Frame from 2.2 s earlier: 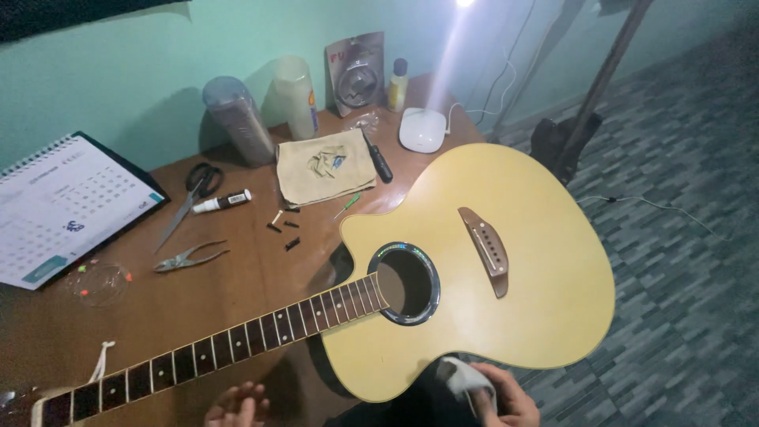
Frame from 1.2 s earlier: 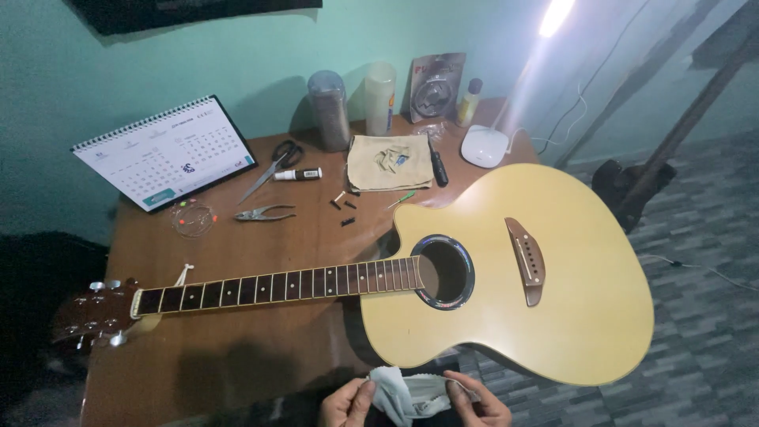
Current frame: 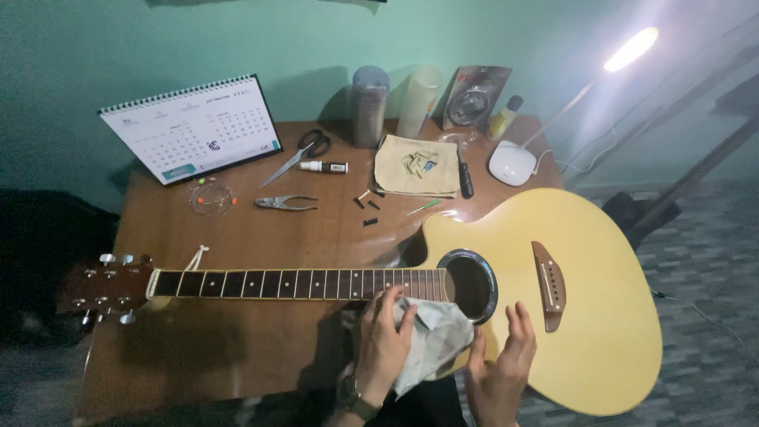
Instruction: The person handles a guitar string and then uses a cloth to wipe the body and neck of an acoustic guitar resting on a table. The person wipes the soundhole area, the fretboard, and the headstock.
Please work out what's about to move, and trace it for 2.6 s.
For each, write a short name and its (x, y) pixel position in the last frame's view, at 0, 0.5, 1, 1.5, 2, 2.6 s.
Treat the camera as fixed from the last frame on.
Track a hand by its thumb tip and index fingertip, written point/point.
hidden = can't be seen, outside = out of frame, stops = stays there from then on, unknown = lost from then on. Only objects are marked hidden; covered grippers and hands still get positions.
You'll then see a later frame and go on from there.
light gray cleaning cloth: (432, 339) (508, 324) (525, 343) (512, 233) (442, 235) (474, 229)
left hand: (413, 307)/(406, 290) (284, 292)/(256, 302) (251, 279)/(250, 321) (251, 280)/(258, 315) (249, 284)/(264, 311) (252, 275)/(265, 324)
right hand: (480, 333)/(512, 308) (462, 347)/(501, 307) (493, 351)/(519, 325) (473, 239)/(493, 210) (434, 253)/(428, 226) (448, 243)/(453, 210)

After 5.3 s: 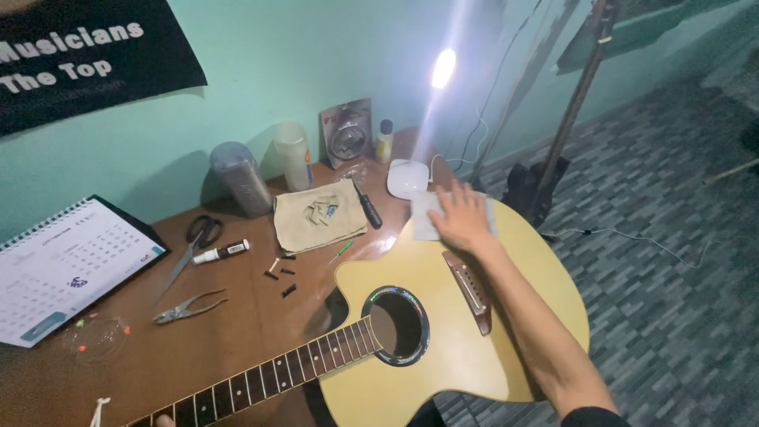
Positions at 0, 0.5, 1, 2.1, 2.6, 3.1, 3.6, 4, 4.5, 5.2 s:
light gray cleaning cloth: (451, 216) (449, 213) (519, 344) (377, 392) (375, 394) (344, 324) (383, 389) (369, 351) (358, 383) (347, 336)
right hand: (428, 217)/(437, 195) (428, 213)/(435, 193) (493, 346)/(518, 310) outside/(361, 372) (350, 422)/(352, 361) (316, 313)/(322, 273) (359, 406)/(364, 352) (373, 331)/(362, 314) (365, 411)/(349, 394) (367, 361)/(337, 332)

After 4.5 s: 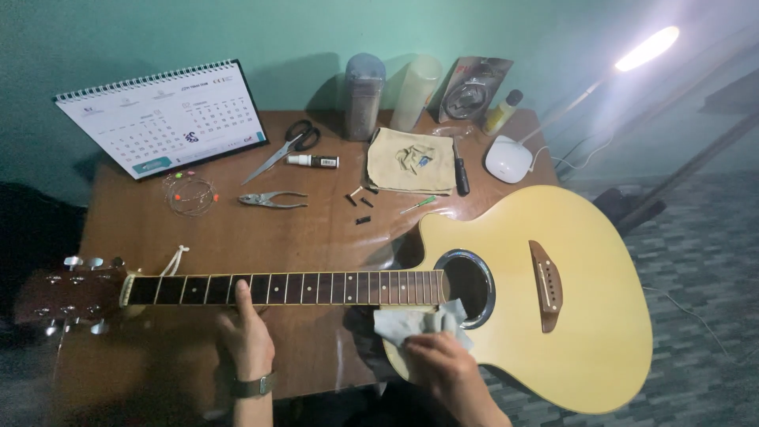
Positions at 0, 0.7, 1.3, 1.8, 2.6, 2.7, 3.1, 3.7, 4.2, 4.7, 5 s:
light gray cleaning cloth: (421, 327) (424, 282) (353, 261) (306, 303) (278, 344) (308, 310) (350, 340) (442, 259) (360, 270) (196, 268) (197, 274)
left hand: (237, 283)/(248, 307) (240, 286)/(247, 307) (240, 286)/(251, 295) (239, 288)/(243, 296) (237, 286)/(243, 301) (239, 286)/(245, 297) (238, 288)/(240, 291) (211, 290)/(217, 308) (107, 316)/(143, 280) (122, 301)/(143, 281) (122, 301)/(148, 277)
right hand: (419, 354)/(411, 333) (434, 311)/(417, 274) (338, 307)/(329, 279) (325, 332)/(309, 322) (296, 373)/(291, 357) (337, 326)/(326, 311) (387, 340)/(366, 328) (441, 288)/(433, 271) (352, 296)/(344, 292) (219, 308)/(203, 301) (213, 316)/(203, 309)

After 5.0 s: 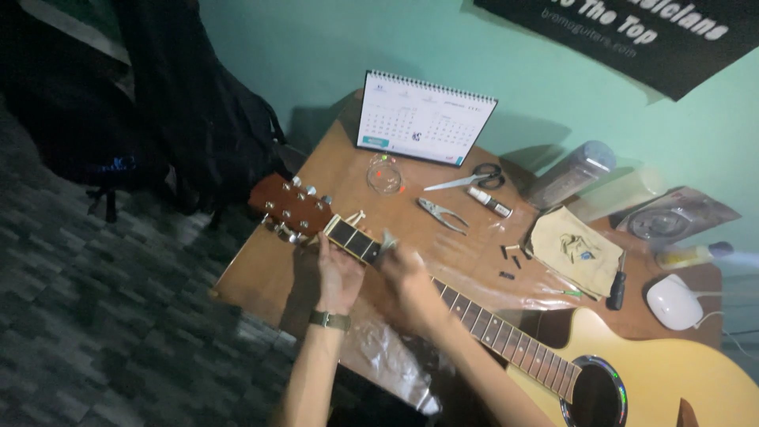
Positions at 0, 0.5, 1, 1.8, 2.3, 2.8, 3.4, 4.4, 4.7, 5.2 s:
light gray cleaning cloth: (387, 244) (363, 252) (328, 241) (341, 254) (333, 262) (380, 256) (351, 257) (414, 293) (429, 286) (388, 295)
left hand: (322, 232)/(344, 225) (322, 232)/(343, 226) (303, 241)/(333, 234) (293, 246)/(313, 258) (311, 255)/(338, 250) (316, 250)/(341, 242) (314, 250)/(346, 241) (327, 244)/(374, 245) (345, 250)/(390, 250) (347, 247)/(388, 236)
right hand: (379, 282)/(376, 273) (366, 263)/(363, 259) (355, 224)/(350, 219) (341, 280)/(332, 275) (342, 274)/(337, 269) (382, 261)/(380, 251) (356, 267)/(355, 254) (419, 309)/(406, 299) (439, 294)/(430, 285) (390, 300)/(388, 295)

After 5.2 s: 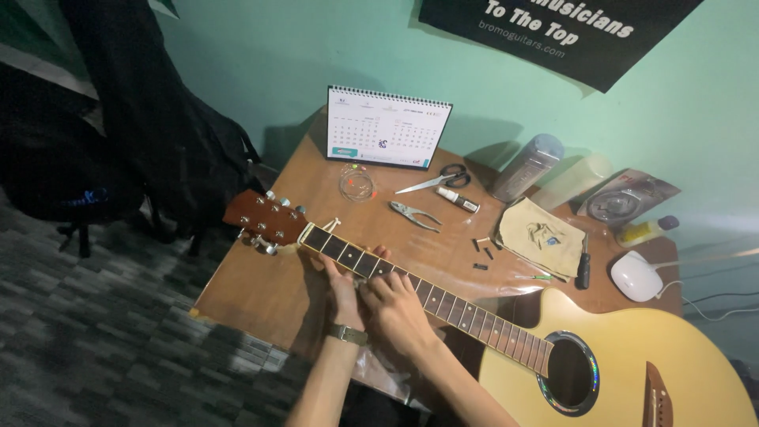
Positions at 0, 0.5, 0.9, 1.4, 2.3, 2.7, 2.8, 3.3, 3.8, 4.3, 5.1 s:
light gray cleaning cloth: (365, 288) (411, 281) (398, 271) (415, 292) (518, 357) (553, 360) (555, 338) (473, 334) (460, 308) (451, 334) (507, 359)
left hand: (324, 248)/(363, 234) (343, 266)/(395, 258) (354, 264)/(404, 254) (356, 274)/(412, 265) (450, 329)/(454, 329) (452, 328)/(457, 321) (454, 329)/(453, 321) (450, 328)/(466, 319) (402, 286)/(450, 308) (403, 286)/(463, 295) (450, 303)/(464, 297)
right hand: (368, 294)/(365, 288) (408, 284)/(406, 276) (396, 304)/(388, 284) (428, 324)/(420, 302) (531, 371)/(532, 361) (568, 381)/(558, 362) (559, 373)/(552, 343) (499, 346)/(486, 332) (468, 334)/(458, 329) (465, 346)/(456, 333) (521, 371)/(508, 354)

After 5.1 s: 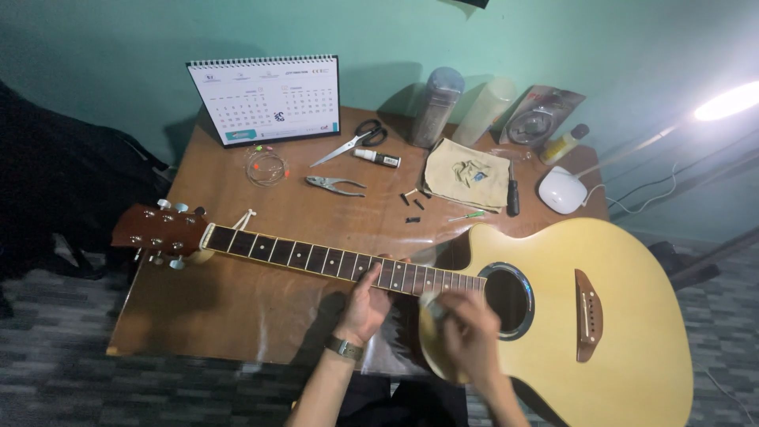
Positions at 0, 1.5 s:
light gray cleaning cloth: (438, 308) (457, 325)
left hand: (379, 266)/(393, 256) (446, 267)/(446, 269)
right hand: (453, 316)/(437, 303) (460, 336)/(460, 330)

